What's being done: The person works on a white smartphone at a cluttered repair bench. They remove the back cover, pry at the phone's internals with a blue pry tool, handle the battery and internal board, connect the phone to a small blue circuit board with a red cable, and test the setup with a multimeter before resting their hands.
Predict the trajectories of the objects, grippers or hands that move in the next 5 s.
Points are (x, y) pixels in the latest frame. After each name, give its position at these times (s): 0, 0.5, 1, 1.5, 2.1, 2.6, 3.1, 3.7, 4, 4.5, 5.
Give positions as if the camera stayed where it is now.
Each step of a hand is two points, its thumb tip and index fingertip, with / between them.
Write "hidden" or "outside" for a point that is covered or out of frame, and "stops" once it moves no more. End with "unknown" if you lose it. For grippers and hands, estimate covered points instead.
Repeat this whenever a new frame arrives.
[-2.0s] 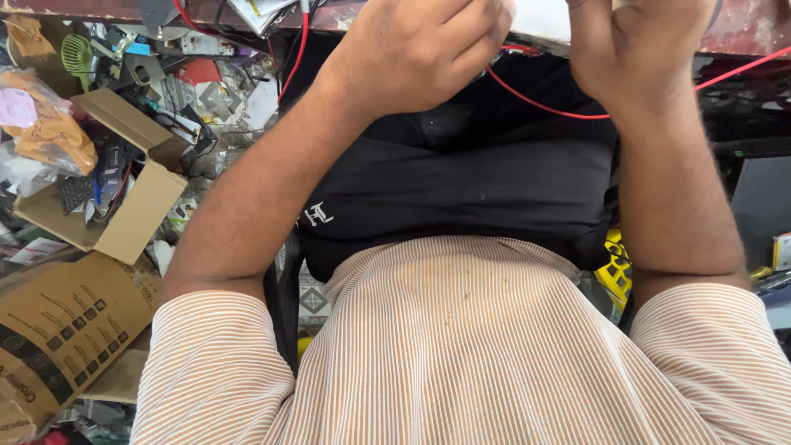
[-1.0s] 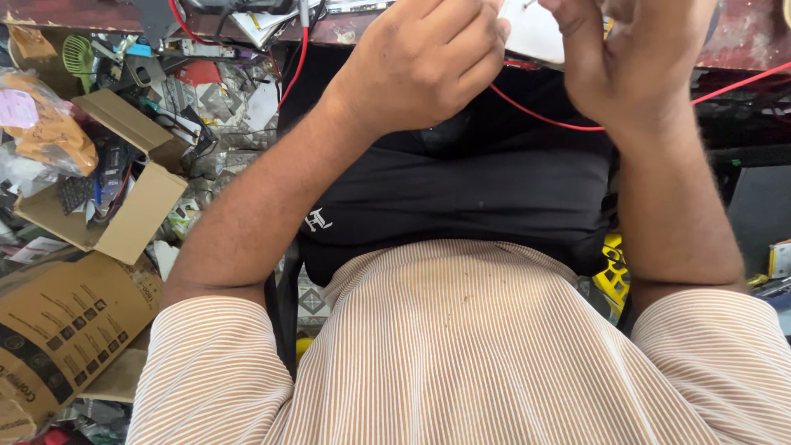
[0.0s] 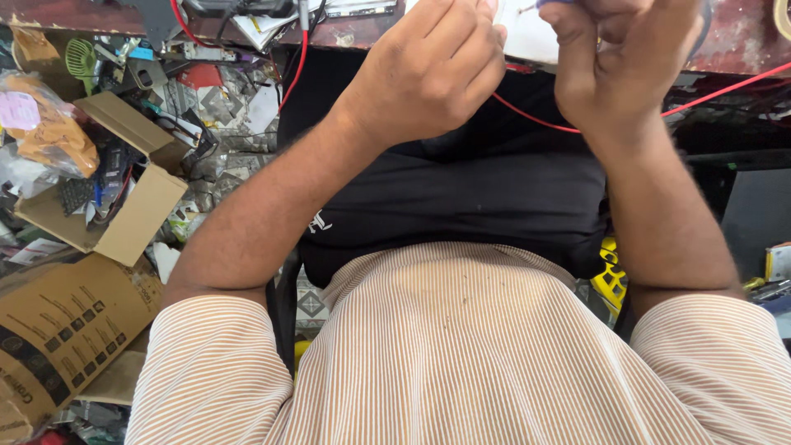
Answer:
blue precision screwdriver: (548, 2) outside outside outside outside outside outside outside outside outside outside
left hand: (476, 46)/(476, 38) (490, 24)/(496, 3) (499, 23)/(501, 2) (508, 10)/outside outside outside outside outside outside outside outside
right hand: (555, 18)/outside outside outside outside outside outside outside outside outside outside outside

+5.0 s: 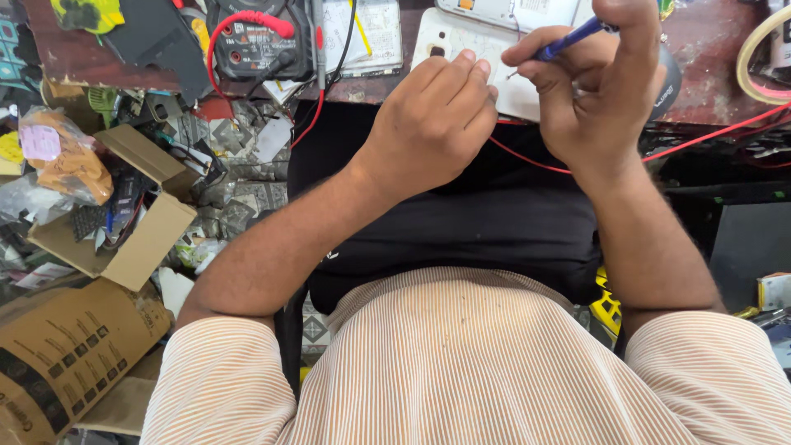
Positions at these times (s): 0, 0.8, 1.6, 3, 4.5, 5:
white smartphone: (501, 11) outside outside (563, 9) (512, 57) (515, 52)
blue precision screwdriver: (571, 38) hidden (598, 25) (630, 59) (589, 134) (596, 121)
left hand: (483, 102)/(477, 95) (465, 94)/(461, 98) (462, 88)/(468, 77) (454, 104)/(468, 93) (485, 103)/(459, 113) (456, 52)/outside
right hand: (522, 45)/outside outside outside (612, 20)/(638, 9) (552, 102)/(557, 79) (536, 108)/(560, 59)

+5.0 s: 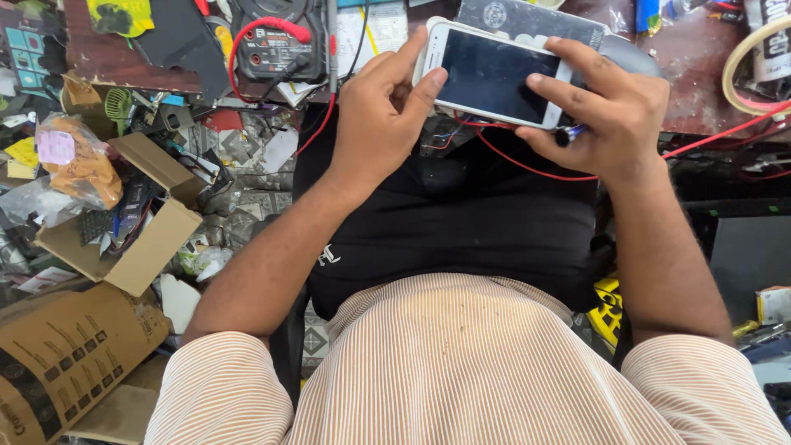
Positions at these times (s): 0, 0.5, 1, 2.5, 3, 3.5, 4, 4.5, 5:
white smartphone: (493, 75) (495, 74) (528, 31) (533, 33) (547, 39) (529, 36) (533, 36) (526, 39) (526, 36)
blue precision screwdriver: (569, 135) (575, 141) (624, 67) (585, 88) (729, 51) (586, 50) (573, 58) (559, 64) (577, 49)
left hand: (443, 75)/(428, 24) (450, 87)/(426, 37) (490, 86)/(467, 61) (498, 53)/(492, 59) (512, 61)/(492, 63) (514, 62)/(495, 61) (514, 64)/(496, 62) (512, 61)/(497, 64) (516, 60)/(499, 57)
right hand: (516, 124)/(534, 81) (518, 128)/(526, 90) (582, 44)/(596, 37) (569, 53)/(594, 41) (692, 67)/(755, 12) (561, 43)/(627, 2) (520, 74)/(583, 23) (514, 70)/(560, 38) (565, 48)/(594, 8)

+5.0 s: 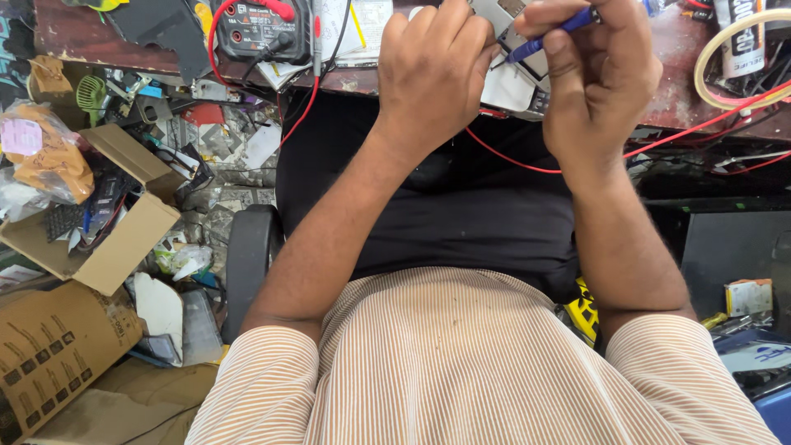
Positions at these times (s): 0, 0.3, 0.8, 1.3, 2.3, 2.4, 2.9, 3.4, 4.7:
white smartphone: (507, 22) (513, 20) (527, 26) (520, 24) (496, 38) (488, 45) (477, 56) (470, 60) (486, 67)
blue precision screwdriver: (556, 32) (548, 42) (610, 36) (595, 53) hidden hidden hidden hidden (539, 105)
left hand: (497, 46)/(481, 43) (496, 50)/(481, 46) (494, 50)/(481, 49) (483, 55)/(488, 29) (421, 18)/(412, 6) (417, 27)/(410, 13) (411, 38)/(405, 12) (409, 42)/(408, 7) (494, 58)/(481, 14)
right hand: (544, 32)/outside (550, 38)/outside (543, 75)/(596, 39) (542, 62)/(581, 48) (559, 62)/(559, 54) (549, 65)/(546, 63) (511, 111)/(524, 73) (502, 115)/(512, 70) (515, 124)/(515, 75)

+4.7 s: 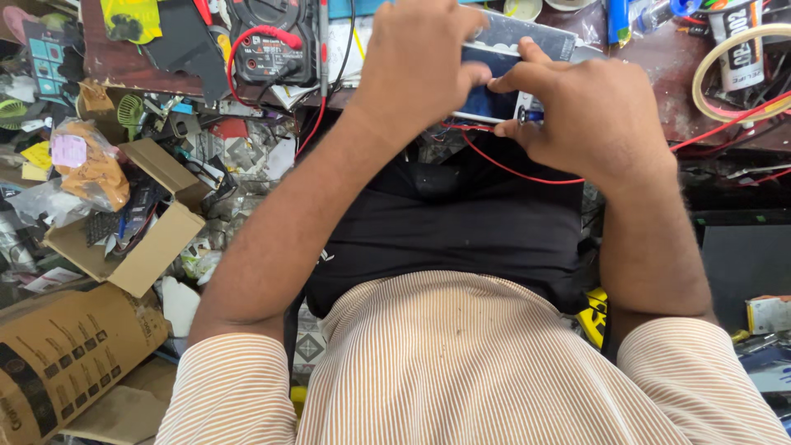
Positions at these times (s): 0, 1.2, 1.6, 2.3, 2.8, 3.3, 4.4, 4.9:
white smartphone: (480, 82) (469, 72) (465, 79) stops
left hand: (487, 73)/(473, 33) (419, 116)/(436, 80) (445, 152)/(433, 118) (443, 136)/(432, 132) (442, 123)/(428, 44) (444, 118)/(440, 119) (437, 147)/(411, 156) (413, 82)/(417, 57)
right hand: (509, 135)/(508, 89) (465, 114)/(480, 89) (516, 99)/(541, 66) (493, 130)/(510, 83) (498, 131)/(518, 80) (475, 131)/(505, 63) (481, 131)/(494, 88) (477, 134)/(485, 91)

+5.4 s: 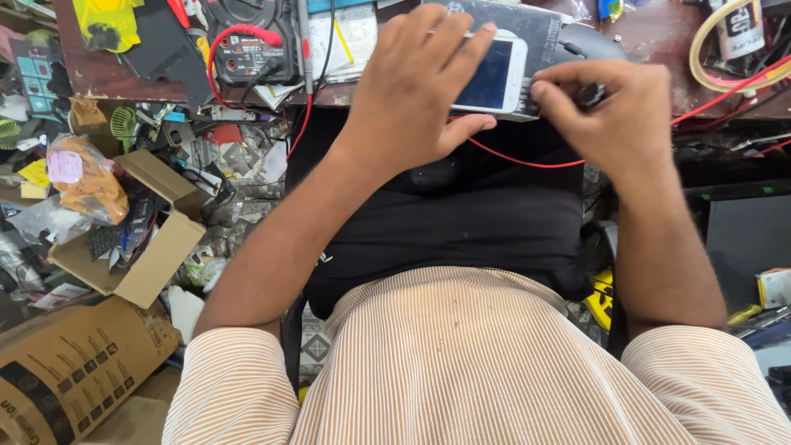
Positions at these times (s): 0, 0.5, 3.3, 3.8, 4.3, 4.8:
blue precision screwdriver: hidden (574, 107) (489, 199) (481, 184) (476, 184) (470, 183)
right hand: (544, 86)/(545, 75) (525, 102)/(528, 87) (485, 169)/(486, 134) (475, 157)/(492, 115) (469, 156)/(492, 115) (464, 157)/(489, 115)

